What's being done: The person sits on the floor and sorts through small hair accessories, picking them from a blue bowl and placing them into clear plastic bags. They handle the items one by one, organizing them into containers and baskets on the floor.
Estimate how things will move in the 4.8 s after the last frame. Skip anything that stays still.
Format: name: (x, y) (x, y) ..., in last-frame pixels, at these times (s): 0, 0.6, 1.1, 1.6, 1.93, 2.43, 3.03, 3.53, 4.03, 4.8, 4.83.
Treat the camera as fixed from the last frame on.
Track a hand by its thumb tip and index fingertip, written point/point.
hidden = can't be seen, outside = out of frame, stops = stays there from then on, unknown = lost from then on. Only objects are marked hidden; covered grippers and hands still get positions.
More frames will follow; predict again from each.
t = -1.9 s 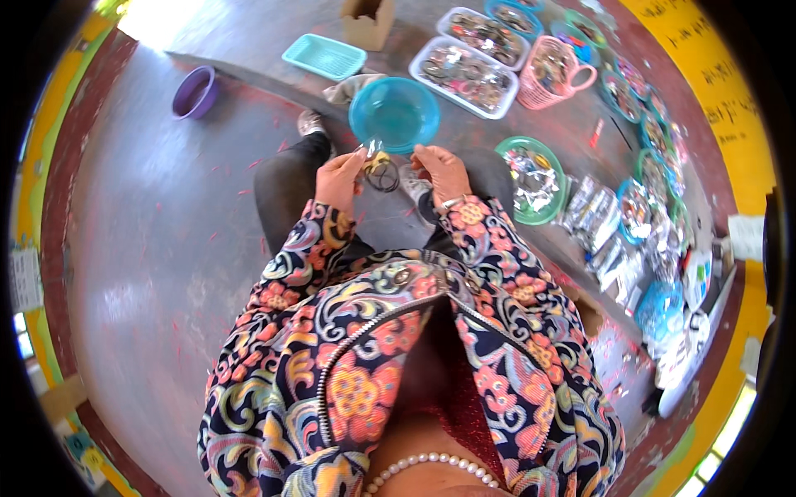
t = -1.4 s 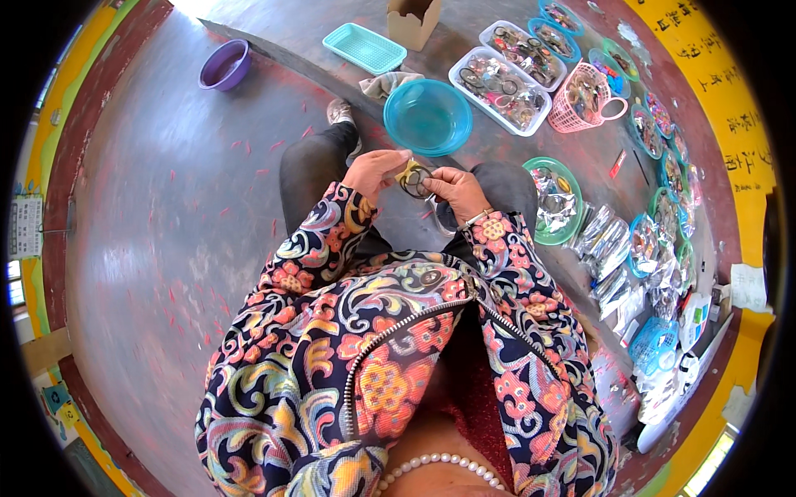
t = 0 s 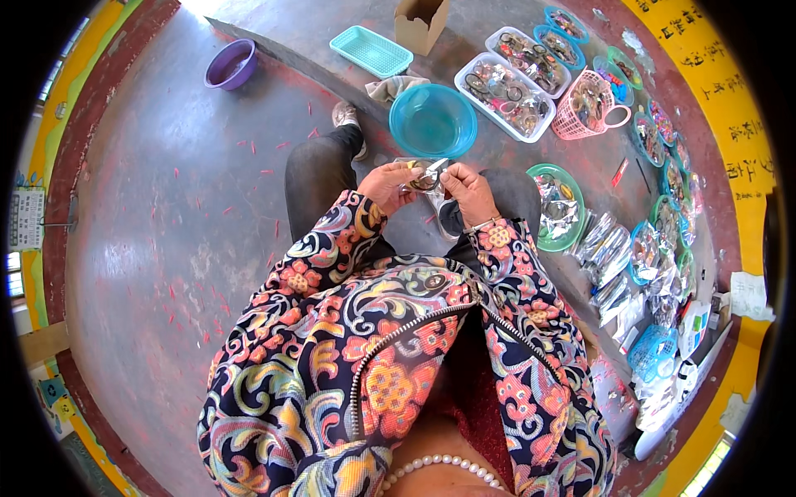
hair tie with yellow charm in a clear bag: (425, 176) (425, 173) (430, 172) (585, 208) (576, 192) (576, 192) (576, 192) (576, 192) hidden hidden hidden
round green basket of bagged hair accessories: (555, 207) (555, 207) (555, 207) (555, 207) (555, 207) (555, 207) (555, 207) (554, 198) (624, 191) (629, 154) (626, 150)
left hand: (417, 168)/(419, 169) (417, 169)/(417, 170) (415, 167)/(420, 165) (393, 170)/(399, 174) (398, 175)/(403, 179) (392, 178)/(398, 182) (392, 174)/(398, 176) (387, 182)/(392, 186) (393, 188)/(397, 192) (398, 201)/(401, 205) (396, 201)/(400, 205)
right hand: (443, 176)/(443, 181) (443, 173)/(443, 176) (450, 174)/(449, 175) (593, 221)/(592, 220) (583, 236)/(585, 236) (547, 226)/(547, 217) (527, 248)/(523, 244) (527, 229)/(519, 228) (595, 221)/(588, 219) (605, 192)/(606, 193) (603, 193)/(606, 193)

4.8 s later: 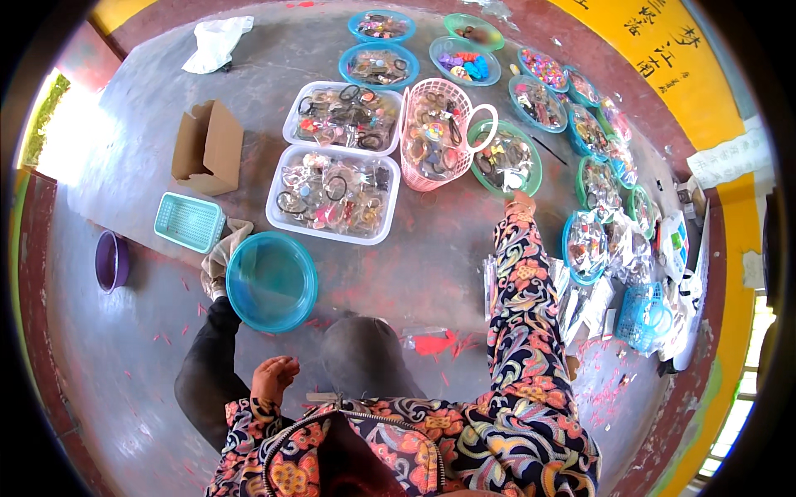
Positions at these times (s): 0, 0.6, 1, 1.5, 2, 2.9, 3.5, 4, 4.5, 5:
round green basket of bagged hair accessories: (505, 160) (489, 122) (500, 127) stops
round blue plastic basket: (271, 281) (271, 281) (271, 281) (271, 281) (271, 281) (292, 262) (418, 279) (431, 270) stops
left hand: (282, 362)/(288, 360) (284, 364)/(290, 363) (294, 355)/(301, 354) (292, 353)/(299, 351) (256, 359)/(264, 351) (304, 292)/(302, 288) (390, 292)/(388, 292) (379, 279)/(378, 275) (346, 252)/(349, 247) (373, 283)/(381, 277)
right hand: (509, 200)/(512, 198) (489, 159)/(489, 158) (496, 181)/(495, 181) (386, 293)/(377, 283) (319, 388)/(321, 381) (390, 402)/(395, 396) (410, 407)/(411, 403) (417, 407)/(418, 403) (464, 372)/(464, 356) (542, 289)/(560, 286)

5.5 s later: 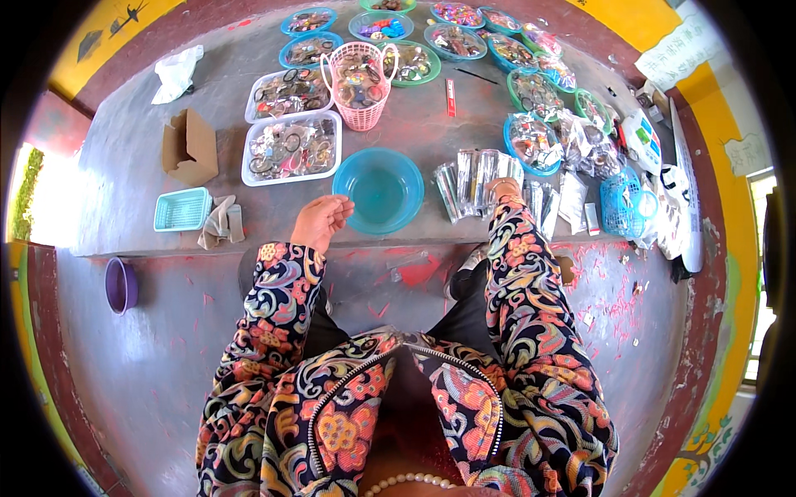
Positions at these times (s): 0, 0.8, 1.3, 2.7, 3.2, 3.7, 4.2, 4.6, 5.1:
clear plastic bag of pens: (496, 174) (479, 157) (356, 249) (326, 275) (324, 265) (324, 265) (327, 271) stops
pale lilac pen: hidden hidden hidden (364, 194) (398, 189) (392, 194) (383, 202) (373, 211) (373, 211)
black pen with silver clip: hidden hidden hidden hidden hidden hidden (338, 253) (344, 225) (351, 217)
left hand: (336, 201)/(344, 200) (334, 200)/(340, 201) (354, 267)/(366, 227) (328, 284)/(335, 257) (328, 284)/(328, 247) (331, 282)/(326, 243) (333, 285)/(333, 248) stops
right hand: (488, 186)/(498, 191) (480, 156)/(478, 161) (368, 274)/(370, 248) (390, 169)/(391, 172) (420, 182)/(419, 183) (341, 242)/(334, 233) (347, 245)/(343, 241) (356, 194)/(354, 195) (363, 177)/(361, 177)

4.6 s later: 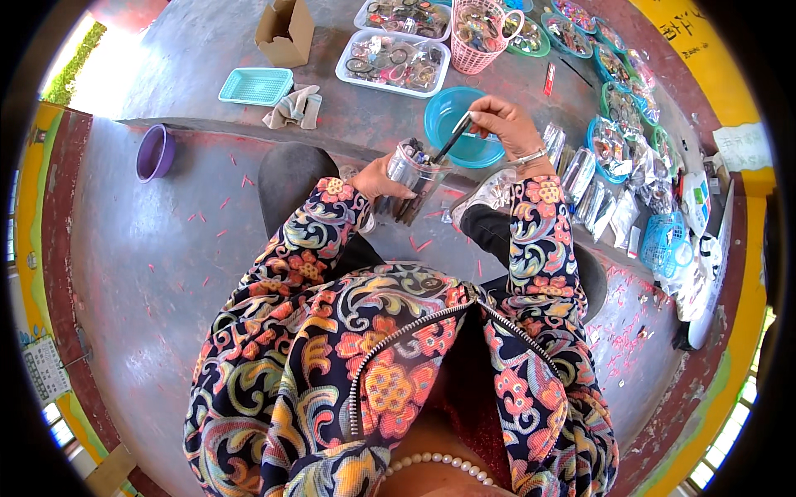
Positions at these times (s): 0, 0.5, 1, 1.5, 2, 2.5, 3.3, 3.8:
clear plastic bag of pens: (408, 180) (409, 183) (413, 180) (416, 171) (414, 180) (412, 161) stops
black pen with silver clip: (451, 139) (460, 134) (480, 138) (463, 133) stops
left hand: (409, 197)/(421, 164) (412, 198)/(420, 161) (414, 196)/(423, 161) (413, 196)/(419, 155) (407, 199)/(421, 162) (415, 184)/(410, 148) stops
right hand: (476, 115)/(472, 115) (488, 103)/(483, 103) (507, 143)/(504, 145) (472, 133)/(468, 126) (456, 162)/(447, 154) (450, 150)/(448, 144) (438, 142)/(441, 139) (437, 142)/(441, 139)

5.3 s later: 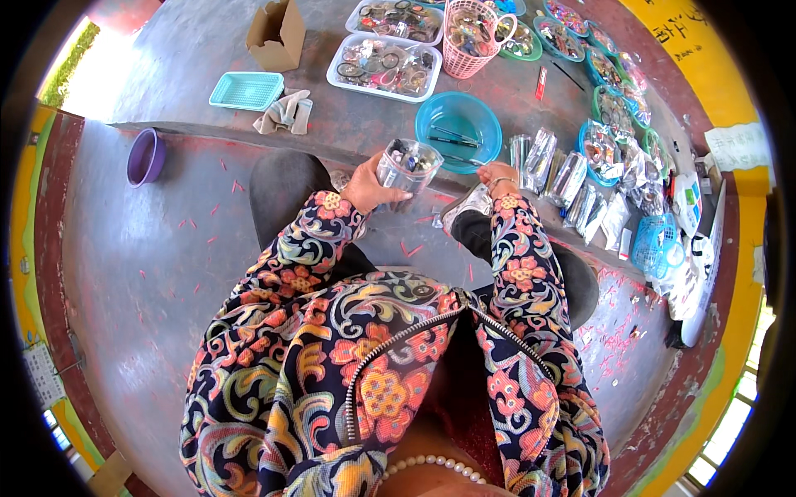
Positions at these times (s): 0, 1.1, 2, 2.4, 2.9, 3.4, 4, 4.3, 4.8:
clear plastic bag of pens: (405, 171) (398, 161) (405, 176) (411, 181) stops
grey slim pen: hidden hidden (470, 127) (462, 155) hidden hidden hidden hidden hidden
white and light blue pen: hidden hidden hidden hidden hidden (431, 162) (471, 124) (463, 154) hidden
left hand: (407, 196)/(405, 156) (402, 186)/(389, 147) (406, 193)/(406, 158) (406, 206)/(412, 164) stops
right hand: (486, 161)/(484, 163) (416, 158)/(422, 157) (509, 132)/(505, 132) (488, 163)/(484, 165) (438, 158)/(431, 150) (443, 154)/(438, 147) (511, 122)/(507, 127) (490, 161)/(485, 162) (439, 140)/(438, 140)

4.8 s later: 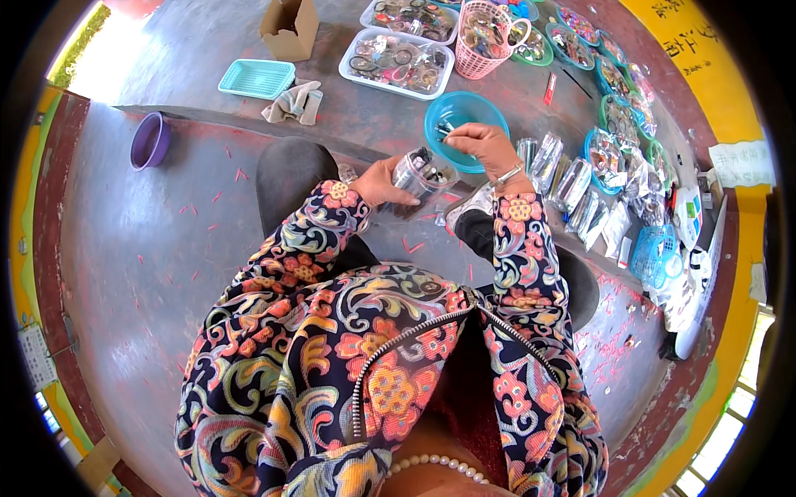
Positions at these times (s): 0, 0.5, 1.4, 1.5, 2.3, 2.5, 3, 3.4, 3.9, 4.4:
white slim pen: hidden hidden hidden hidden hidden hidden (446, 151) (483, 133) (478, 121) (467, 133)
right hand: (452, 139)/(451, 139) (432, 158)/(433, 153) (523, 127)/(517, 125) (519, 134)/(515, 134) (452, 149)/(451, 147) (434, 165)/(437, 161) (463, 138)/(459, 138) (528, 115)/(523, 120) (518, 133)/(514, 136) (490, 151)/(487, 148)

